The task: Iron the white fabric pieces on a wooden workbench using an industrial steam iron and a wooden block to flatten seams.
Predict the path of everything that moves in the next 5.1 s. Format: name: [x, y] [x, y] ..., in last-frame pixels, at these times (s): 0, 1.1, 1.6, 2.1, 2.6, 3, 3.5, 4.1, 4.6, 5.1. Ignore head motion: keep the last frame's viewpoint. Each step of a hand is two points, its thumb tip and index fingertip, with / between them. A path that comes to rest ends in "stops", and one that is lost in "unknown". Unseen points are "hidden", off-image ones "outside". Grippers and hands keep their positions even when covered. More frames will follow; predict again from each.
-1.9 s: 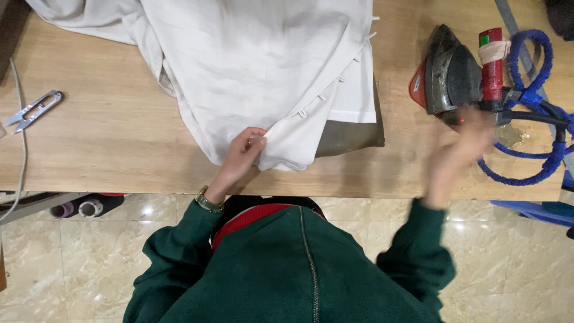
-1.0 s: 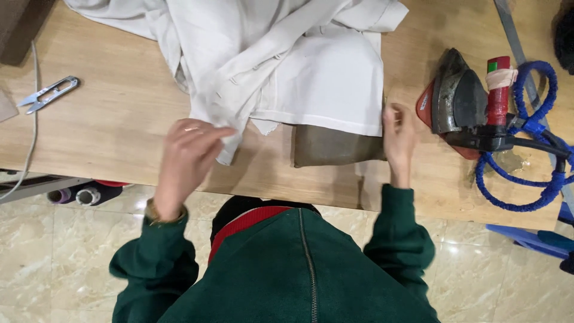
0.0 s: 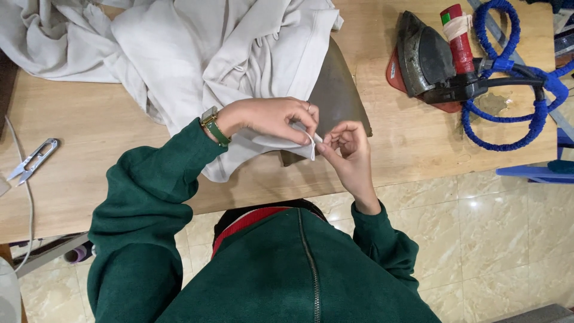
white fabric garment: [229, 67] [32, 102] [144, 104] [170, 122] [178, 88] [214, 118] [222, 118] [178, 121] [195, 111] [200, 105]
left hand: [306, 145]/[302, 145] [181, 200]/[185, 199] [270, 161]/[275, 157] [185, 48]/[194, 45] outside/[11, 62] [147, 117]/[129, 107] [217, 121]/[197, 109] [251, 122]/[257, 117] [249, 123]/[256, 120] [247, 122]/[250, 115]
right hand: [316, 145]/[335, 128] [267, 83]/[272, 51] [216, 80]/[218, 74] [195, 103]/[207, 74] [344, 85]/[336, 62] [317, 119]/[311, 101] [277, 186]/[270, 179] [256, 182]/[246, 180] [260, 138]/[256, 130] [269, 138]/[273, 117]

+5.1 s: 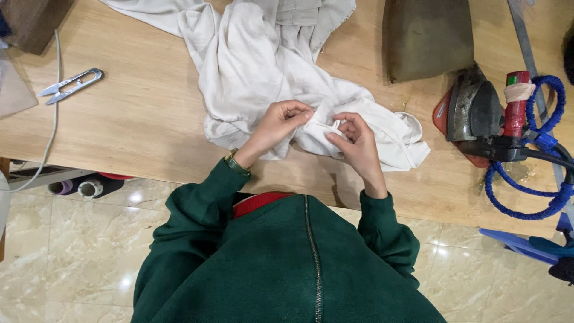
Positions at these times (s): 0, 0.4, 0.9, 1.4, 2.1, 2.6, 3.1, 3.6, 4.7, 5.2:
white fabric garment: [283, 85] [295, 98] [288, 89] [282, 86] [262, 92] [259, 101] [263, 101] [266, 103] [262, 101] [336, 53]
left hand: [312, 115]/[316, 109] [284, 84]/[287, 78] [293, 99]/[297, 90] [307, 123]/[310, 111] [122, 80]/[118, 79] [120, 86]/[116, 84] [129, 79]/[125, 78] [133, 78]/[128, 76] [125, 73]/[120, 70] unknown
right hand: [325, 136]/[336, 117] [373, 131]/[384, 119] [301, 144]/[304, 142] [310, 120]/[314, 116] [342, 182]/[354, 178] [346, 152]/[344, 144] [364, 159]/[371, 156] [371, 161]/[364, 160] [358, 181]/[361, 176] [518, 36]/[523, 28]

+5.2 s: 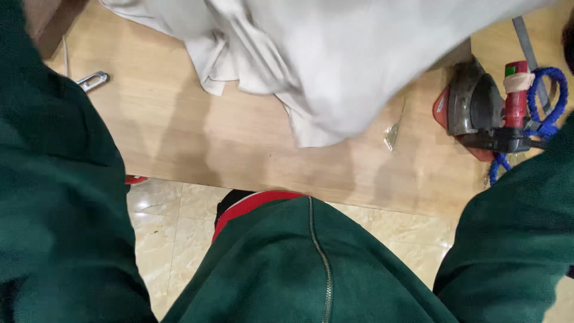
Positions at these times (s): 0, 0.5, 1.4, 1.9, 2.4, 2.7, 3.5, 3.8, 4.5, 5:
white fabric garment: [332, 54] [279, 62] [231, 173] [224, 98] outside [263, 74] [269, 84] [270, 80] [264, 84] [260, 81]
right hand: [510, 31]/[513, 23] [492, 106]/[483, 102] [499, 234]/[499, 222] [304, 79]/[292, 84] outside [396, 137]/[397, 133] [331, 97]/[332, 76] [367, 80]/[372, 58] [308, 199]/[304, 196] [318, 206]/[320, 211]

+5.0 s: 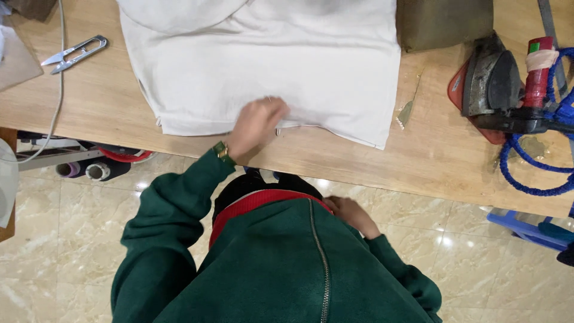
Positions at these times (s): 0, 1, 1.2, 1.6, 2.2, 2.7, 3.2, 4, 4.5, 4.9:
white fabric garment: [265, 63] [267, 70] [269, 70] [269, 70] [279, 65] [277, 75] [275, 77] [283, 79] [279, 66] [282, 67]
left hand: [286, 114]/[286, 115] [306, 151]/[314, 122] [306, 152]/[314, 124] [299, 151]/[306, 122] [156, 126]/[152, 126] [167, 113]/[158, 117] [168, 113]/[162, 113] [157, 118]/[155, 117] [161, 111]/[157, 116] [162, 115]/[160, 119]
right hand: [322, 196]/[323, 200] [374, 126]/[381, 130] [392, 132]/[398, 131] [391, 137]/[396, 134] [386, 141]/[391, 142] [389, 149]/[393, 147] [401, 152]/[394, 147] [388, 149]/[393, 149] [385, 146]/[386, 146] [385, 145]/[386, 146]

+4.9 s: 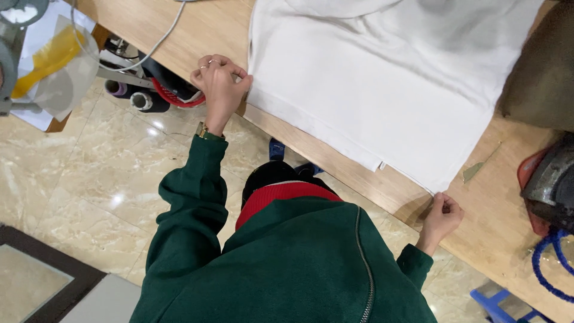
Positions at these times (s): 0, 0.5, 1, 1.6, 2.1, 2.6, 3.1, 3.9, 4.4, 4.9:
white fabric garment: [381, 81] [379, 78] [378, 81] [370, 90] [378, 86] [372, 89] [368, 88] [364, 83] [390, 35] [412, 22]
dark rounded wooden pressing block: [543, 76] [543, 76] [543, 76] [543, 76] [543, 76] [543, 76] [543, 76] [543, 76] [543, 76] [556, 82]
left hand: [248, 79]/[245, 82] [255, 49]/[253, 58] [254, 62]/[246, 62] [267, 72]/[256, 60] [270, 70]/[262, 62] [259, 74]/[251, 77] [260, 75]/[251, 76] [251, 72]/[245, 73] [305, 16]/[302, 18] unknown
right hand: [439, 194]/[440, 195] [439, 195]/[440, 196] [440, 195]/[440, 197] [450, 196]/[449, 195] [452, 192]/[452, 190] [442, 187]/[448, 190] [442, 186]/[446, 189] [443, 184]/[447, 187] [455, 95]/[458, 94] outside

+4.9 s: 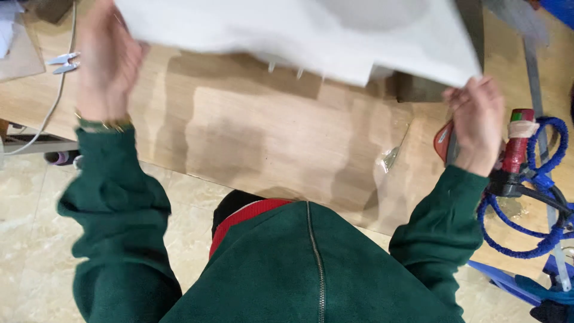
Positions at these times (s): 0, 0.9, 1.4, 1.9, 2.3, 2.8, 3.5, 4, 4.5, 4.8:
white fabric garment: [300, 27] [288, 66] [307, 60] [290, 50] [304, 45] [310, 47] [293, 87] [292, 84] [287, 88] [285, 88]
dark rounded wooden pressing block: [443, 53] [452, 55] [327, 171] [289, 181] stops
right hand: [472, 78]/[471, 87] [474, 65]/[491, 81] [376, 167]/[373, 165] [292, 114]/[354, 61] [469, 26]/[435, 0] outside [369, 111]/[368, 111] [371, 125]/[380, 116] [364, 132]/[380, 124] [361, 134]/[375, 125]

